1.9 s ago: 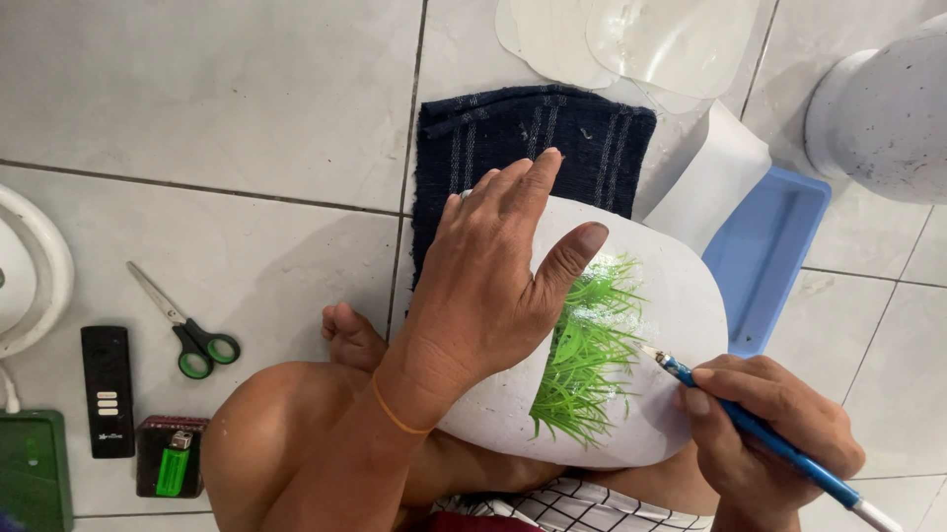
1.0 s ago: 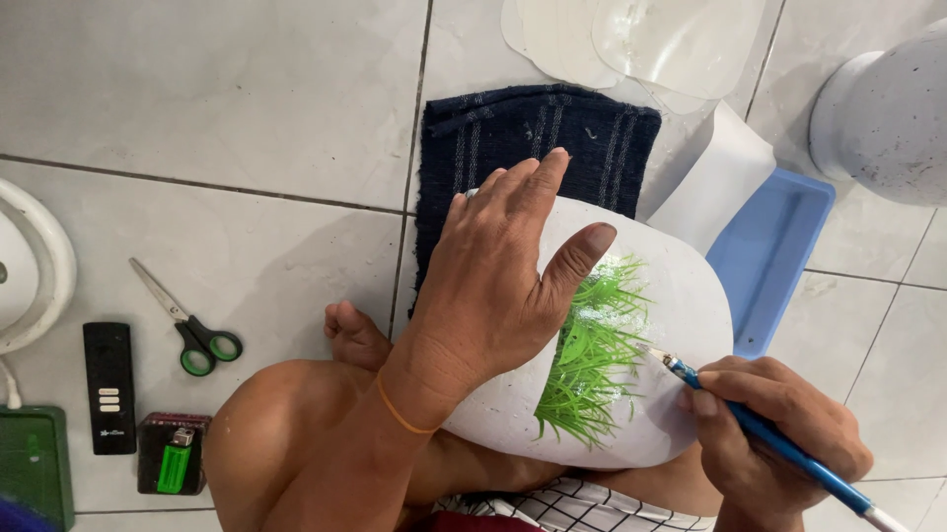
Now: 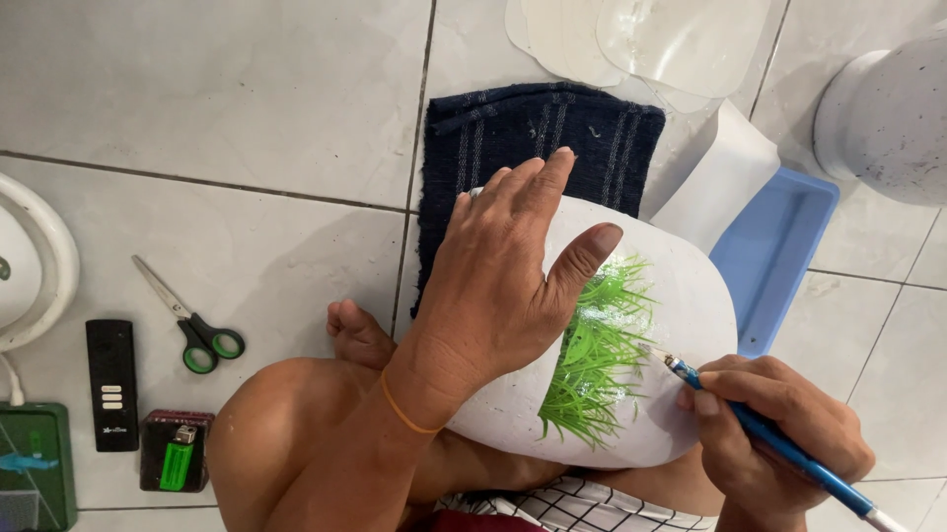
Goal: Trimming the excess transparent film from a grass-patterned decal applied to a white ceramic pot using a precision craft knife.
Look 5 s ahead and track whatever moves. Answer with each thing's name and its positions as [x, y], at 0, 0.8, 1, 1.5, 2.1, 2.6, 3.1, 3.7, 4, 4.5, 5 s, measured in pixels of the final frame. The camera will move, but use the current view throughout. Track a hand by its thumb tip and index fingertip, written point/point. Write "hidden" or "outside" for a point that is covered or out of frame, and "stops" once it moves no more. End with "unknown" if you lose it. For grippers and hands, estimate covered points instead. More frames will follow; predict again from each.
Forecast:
white ceramic pot with grass decal: [589, 331] [589, 331] [590, 330] [588, 331] [587, 332] [589, 353] [631, 404] [618, 425] [618, 425] [610, 400] [538, 300]
blue craft knife: [777, 442] [784, 444] [786, 444] [799, 451] [782, 450] [774, 434] [756, 397] [748, 391] [738, 388] [727, 373] [746, 394]
left hand: [608, 234]/[562, 161] [608, 233]/[562, 161] [607, 232]/[563, 159] [607, 232]/[560, 159] [612, 233]/[564, 158] [605, 241]/[565, 154] [538, 364]/[523, 273] [463, 435]/[448, 357] [463, 447]/[449, 370] [521, 438]/[504, 380] [620, 297]/[615, 273]
right hand: [694, 390]/[711, 379] [704, 389]/[723, 381] [707, 393]/[729, 382] [724, 393]/[744, 390] [711, 397]/[733, 384] [711, 384]/[723, 377] [705, 353]/[707, 356] [711, 355]/[709, 354] [703, 350]/[705, 353] [700, 340]/[699, 337] [723, 363]/[724, 359]

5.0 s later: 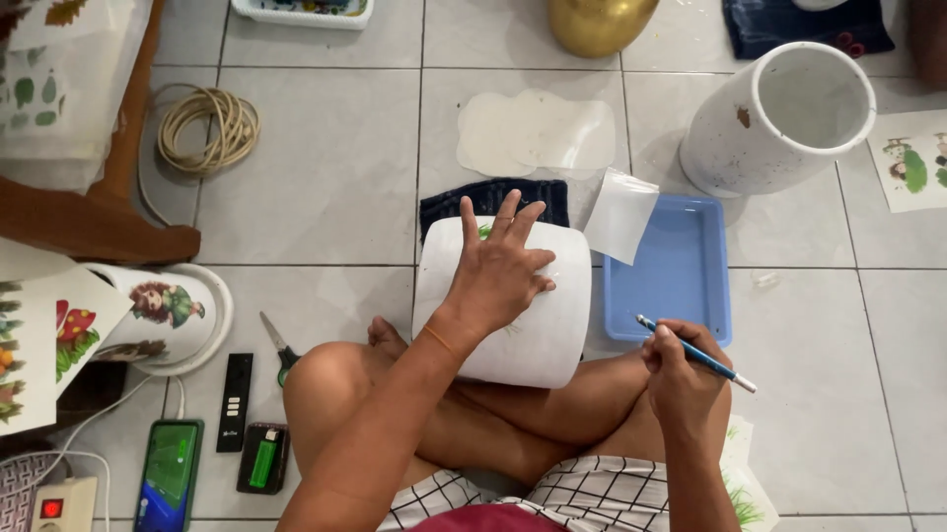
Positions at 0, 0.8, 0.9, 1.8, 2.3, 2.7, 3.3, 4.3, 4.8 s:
blue craft knife: [692, 352] [680, 364] [678, 357] [661, 351] [667, 358] [657, 358] [689, 344] [649, 365] [672, 375]
left hand: [549, 282]/[540, 268] [459, 291]/[456, 286] [416, 309]/[411, 299] [488, 315]/[497, 301] [458, 282]/[465, 277] [484, 163]/[484, 189] [544, 113]/[542, 127] [544, 115]/[528, 125] [543, 115]/[532, 110]
right hand: [661, 330]/[661, 326] [654, 345]/[652, 342] [650, 339]/[650, 336] [634, 335]/[632, 332] [643, 342]/[635, 338] [631, 342]/[625, 338] [660, 326]/[654, 331] [626, 359]/[626, 360] [659, 345]/[644, 351]

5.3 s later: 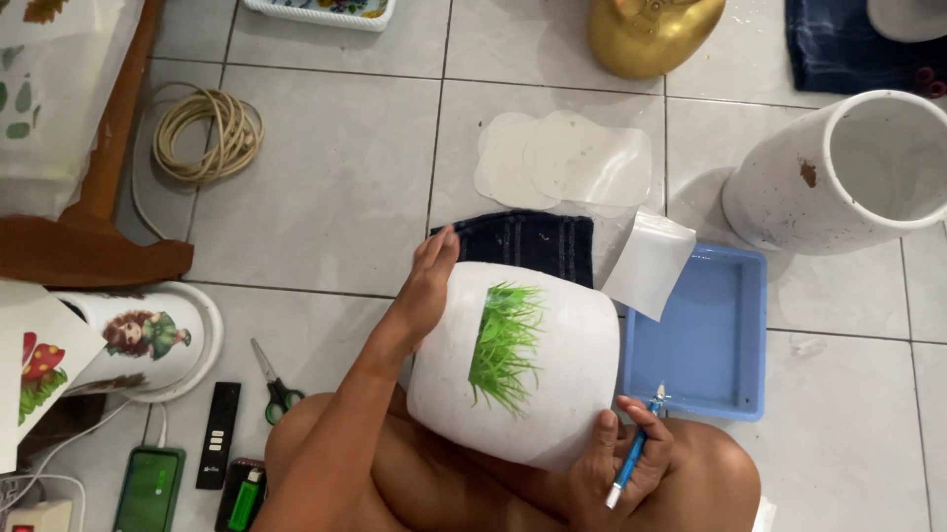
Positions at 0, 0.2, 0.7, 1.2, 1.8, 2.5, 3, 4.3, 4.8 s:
white ceramic pot with grass decal: [513, 365] [514, 370] [513, 374] [511, 336] [504, 319] stops
blue craft knife: [636, 446] [621, 458] [684, 451] [660, 413] [641, 397] [639, 395] [636, 391] [648, 428] [657, 416]
left hand: [449, 241]/[451, 231] [494, 236]/[484, 223] [509, 256]/[488, 230] [507, 246]/[489, 226] [497, 236]/[490, 224] stops
right hand: [606, 416]/[631, 413] [594, 431]/[617, 427] [723, 483]/[686, 420] [612, 396]/[623, 392] [595, 381]/[606, 384] [591, 382]/[599, 387] [590, 378]/[598, 384] [609, 414]/[620, 409] [635, 407]/[629, 401]

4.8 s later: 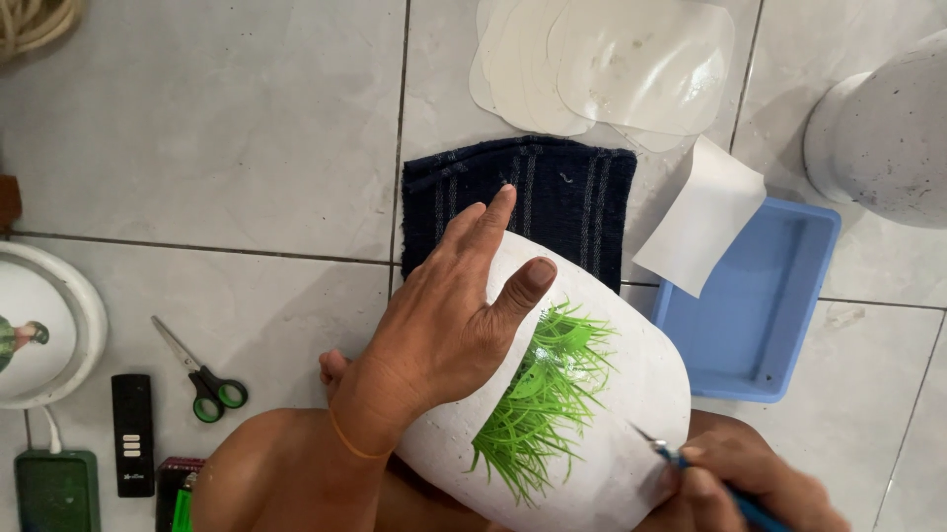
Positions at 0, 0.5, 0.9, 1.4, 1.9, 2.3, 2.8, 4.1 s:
blue craft knife: [725, 494] [741, 386] [737, 383] [738, 385] [736, 373] [739, 362] [752, 389] [753, 389]
right hand: [695, 473]/[685, 460] [669, 404]/[665, 386] [665, 397]/[662, 383] [664, 399]/[663, 384] [664, 391]/[664, 380] [671, 381]/[669, 371] [679, 391]/[676, 381] [688, 389]/[683, 380]

